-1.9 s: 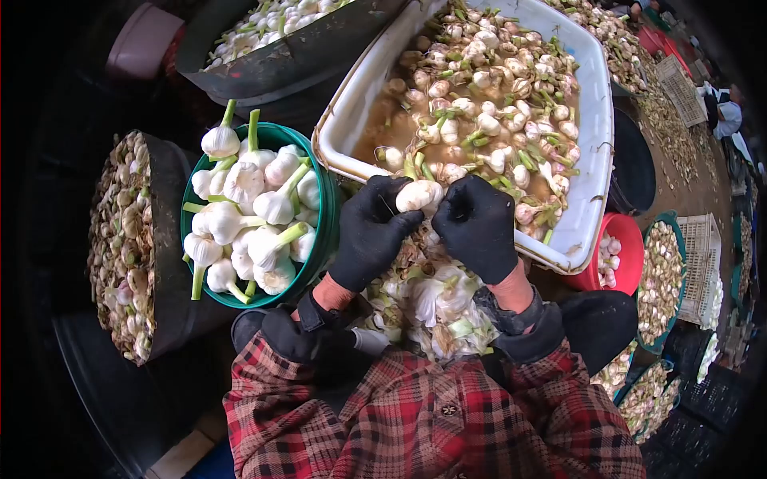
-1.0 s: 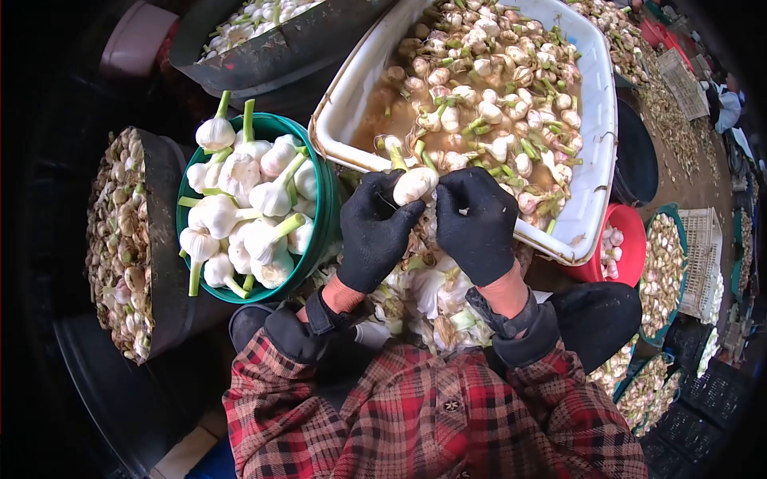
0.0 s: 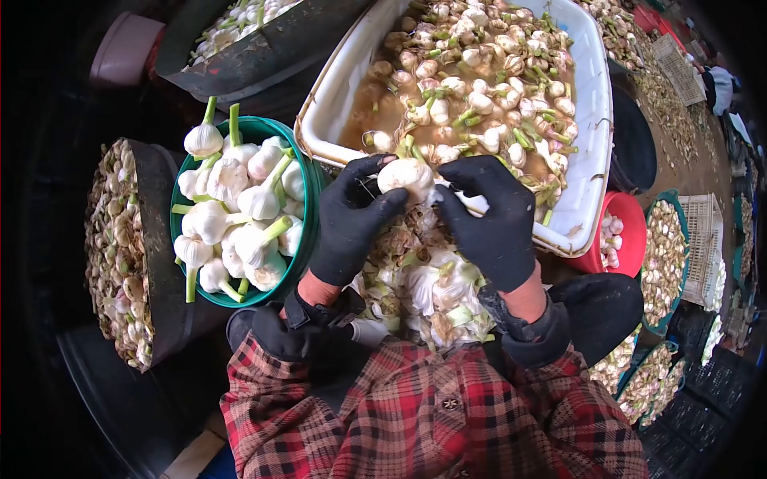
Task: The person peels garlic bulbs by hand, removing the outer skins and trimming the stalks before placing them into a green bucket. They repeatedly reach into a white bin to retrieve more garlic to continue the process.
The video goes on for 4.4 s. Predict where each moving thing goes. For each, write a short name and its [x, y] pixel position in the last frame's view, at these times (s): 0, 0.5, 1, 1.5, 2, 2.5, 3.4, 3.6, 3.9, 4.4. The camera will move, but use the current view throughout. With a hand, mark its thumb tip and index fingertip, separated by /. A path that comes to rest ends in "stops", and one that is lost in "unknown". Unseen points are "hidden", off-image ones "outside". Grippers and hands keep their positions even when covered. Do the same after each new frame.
garlic bulb with green stalk: [405, 178] [403, 188] [411, 199] [414, 199] [418, 205] [419, 220] [416, 215] [426, 223] [427, 214] [419, 210]
left hand: [403, 195]/[393, 161] [406, 205]/[391, 168] [402, 213]/[406, 171] [422, 214]/[418, 171] [427, 221]/[421, 178] [423, 240]/[425, 187] [427, 227]/[418, 202] [432, 244]/[431, 198] [425, 240]/[419, 171] [413, 232]/[414, 173]
right hand: [446, 190]/[449, 173] [435, 192]/[439, 189] [491, 180]/[487, 173] [441, 209]/[441, 195] [444, 214]/[444, 203] [445, 212]/[449, 208] [443, 205]/[446, 203] [449, 198]/[451, 198] [454, 185]/[452, 185] [447, 203]/[442, 204]

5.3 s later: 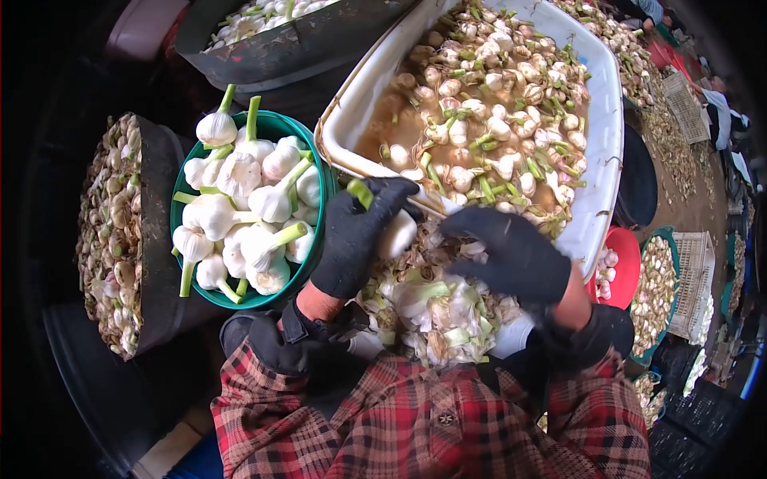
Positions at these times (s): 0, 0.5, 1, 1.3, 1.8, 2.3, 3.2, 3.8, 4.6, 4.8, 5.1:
garlic bulb with green stalk: [395, 234] [401, 242] [414, 245] [411, 242] [387, 236] [373, 222] [400, 255] [406, 247] [402, 250] [406, 284] [382, 295]
garlic bulb with thin stalk: hidden hidden hidden hidden [403, 172] [393, 180] [423, 201] [438, 238] [431, 231] [427, 235] [411, 240]
left hand: [397, 189]/[411, 192] [436, 229]/[435, 243] [440, 238]/[441, 242] [440, 238]/[441, 243] [412, 211]/[414, 168] [400, 198]/[377, 168] [425, 216]/[433, 180] [443, 264]/[450, 224] [440, 249]/[435, 207] [433, 253]/[441, 209] [419, 264]/[435, 216]
right hand: [450, 272]/[446, 228] [452, 147]/[432, 137] [389, 153]/[393, 130] [416, 152]/[414, 148] [427, 178]/[412, 159] [424, 188]/[426, 182] [451, 212]/[452, 193] [461, 224]/[463, 217] [467, 214]/[466, 210] [483, 207]/[484, 204] [515, 227]/[515, 224]

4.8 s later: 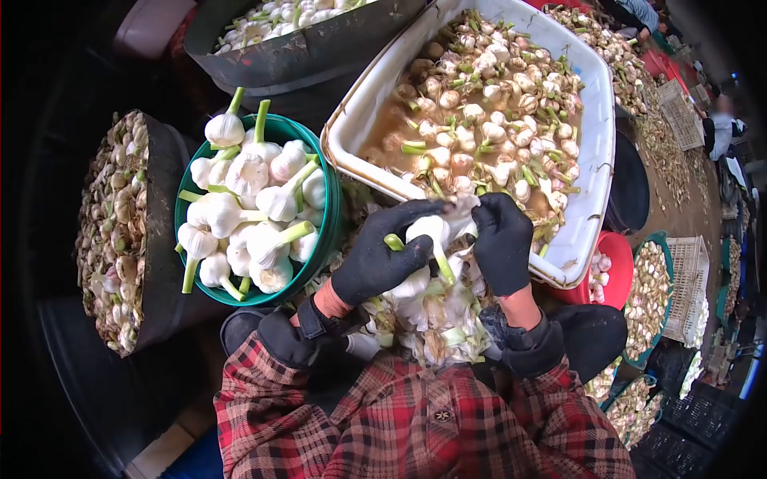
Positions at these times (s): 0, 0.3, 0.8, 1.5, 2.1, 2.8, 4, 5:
garlic bulb with green stalk: [409, 278] [389, 284] hidden hidden hidden hidden hidden hidden
white garlic bulb: hidden hidden hidden [411, 104] [395, 169] [413, 192] [432, 217] [396, 233]
left hand: [434, 248]/[441, 209] [424, 255]/[437, 212] [340, 35]/[327, 28] [394, 174]/[412, 174] [405, 184]/[387, 154] [414, 206]/[404, 170] [436, 236]/[435, 191] [411, 224]/[417, 205]
right hand: [479, 209]/[480, 206] [510, 228]/[510, 225] [451, 219]/[446, 197] [440, 106]/[435, 105] [427, 176]/[428, 162] [462, 185]/[462, 182] [449, 209]/[451, 203] [450, 166]/[448, 155]

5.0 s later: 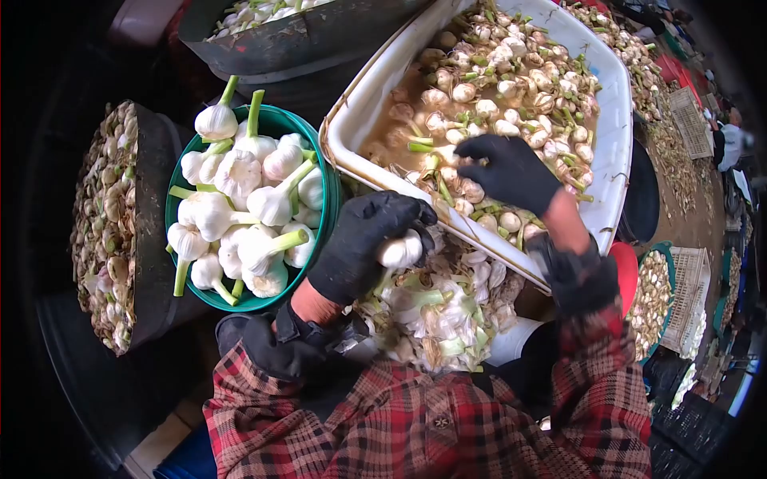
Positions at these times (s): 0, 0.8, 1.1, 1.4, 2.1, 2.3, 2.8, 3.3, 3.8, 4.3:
white garlic bulb: [400, 249] [405, 247] [388, 226] [390, 227] [394, 229] [410, 248] [411, 254] [420, 265] [410, 261] [417, 277]
pinkish garlic bulb: hidden [421, 197] [411, 198] [422, 210] [431, 210] [434, 215] [438, 234] [439, 226] [445, 229] [445, 233]
left hand: [417, 239]/[425, 218] [418, 213]/[427, 186] [421, 212]/[404, 181] [422, 223]/[414, 193] [433, 224]/[427, 197] [433, 225]/[424, 199] [445, 250]/[439, 218] [433, 234]/[426, 205] [431, 237]/[441, 208] [446, 245]/[452, 212]
right hand: [462, 171]/[460, 158] [447, 190]/[443, 177] [441, 202]/[442, 187] [453, 216]/[453, 211] [479, 210]/[481, 199] [452, 212]/[451, 190] [464, 203]/[442, 206] [462, 218]/[467, 211] [511, 225]/[504, 206] [469, 247]/[472, 234]

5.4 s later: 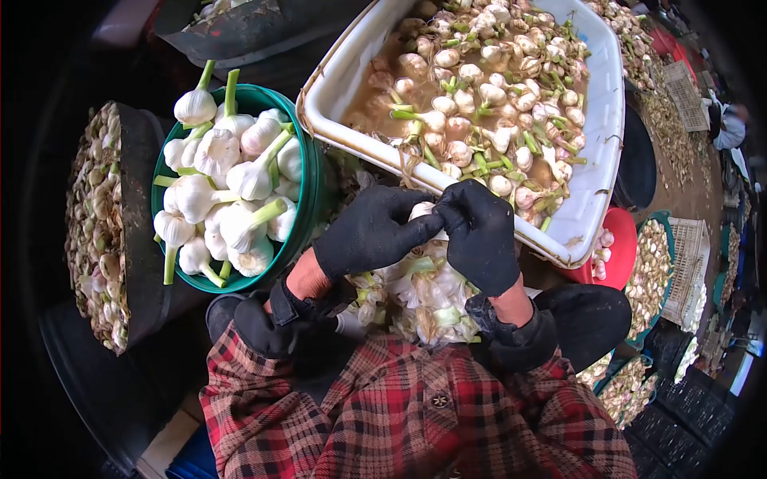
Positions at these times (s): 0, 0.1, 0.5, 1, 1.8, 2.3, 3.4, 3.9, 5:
white garlic bulb: hidden hidden [397, 231] [385, 222] [372, 208] [295, 70] hidden hidden hidden
pinkish garlic bulb: [424, 216] [429, 215] [416, 182] [409, 175] [395, 160] [338, 32] hidden hidden hidden
purple-tinged garlic bulb: [433, 120] [433, 120] [433, 120] [433, 120] [433, 120] [433, 120] [390, 106] [406, 144] [408, 186]
left hand: [438, 227]/[437, 207] [436, 229]/[437, 198] [417, 196]/[412, 152] [397, 202]/[401, 164] [380, 185]/[385, 140] [327, 47]/[334, 19] [367, 142]/[401, 145] [381, 156]/[402, 144] [424, 193]/[403, 162]
right hand: [443, 205]/[446, 204] [448, 198]/[450, 197] [462, 185]/[465, 176] [469, 204]/[461, 191] [429, 323]/[415, 300] [466, 316]/[453, 284] [418, 113]/[419, 105] [454, 159]/[443, 137] [430, 164]/[411, 147]

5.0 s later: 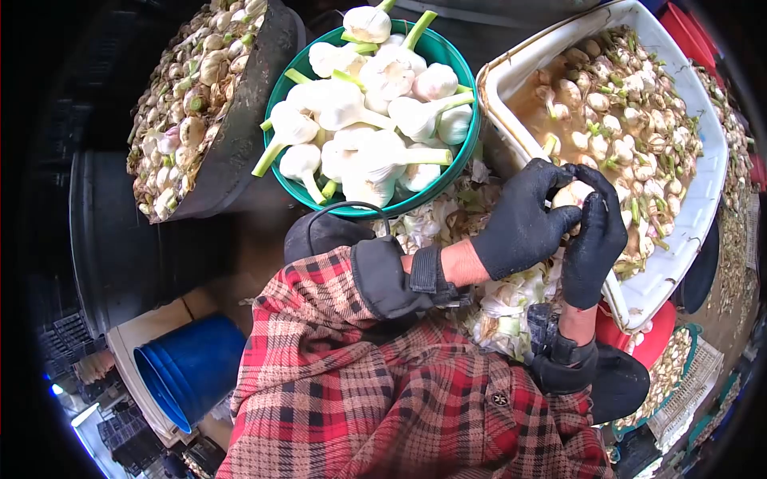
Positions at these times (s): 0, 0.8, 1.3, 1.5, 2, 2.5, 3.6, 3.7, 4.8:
purple-tinged garlic bulb: [572, 201] [579, 197] [592, 206] [594, 209] [586, 214] [580, 236] [591, 227] [593, 223] [546, 185]
left hand: [578, 213]/[571, 179] [574, 210]/[573, 172] [579, 204]/[588, 175] [584, 207]/[592, 178] [590, 223]/[589, 192] [575, 253]/[588, 203] [582, 246]/[601, 201] [570, 253]/[608, 227] [544, 178]/[551, 164]
right hand: [596, 194]/[584, 171] [593, 211]/[599, 206] [627, 239]/[626, 233] [616, 238]/[624, 217] [594, 234]/[598, 221] [590, 232]/[591, 232] [599, 220]/[591, 217] [601, 220]/[594, 218] [522, 341]/[524, 314]

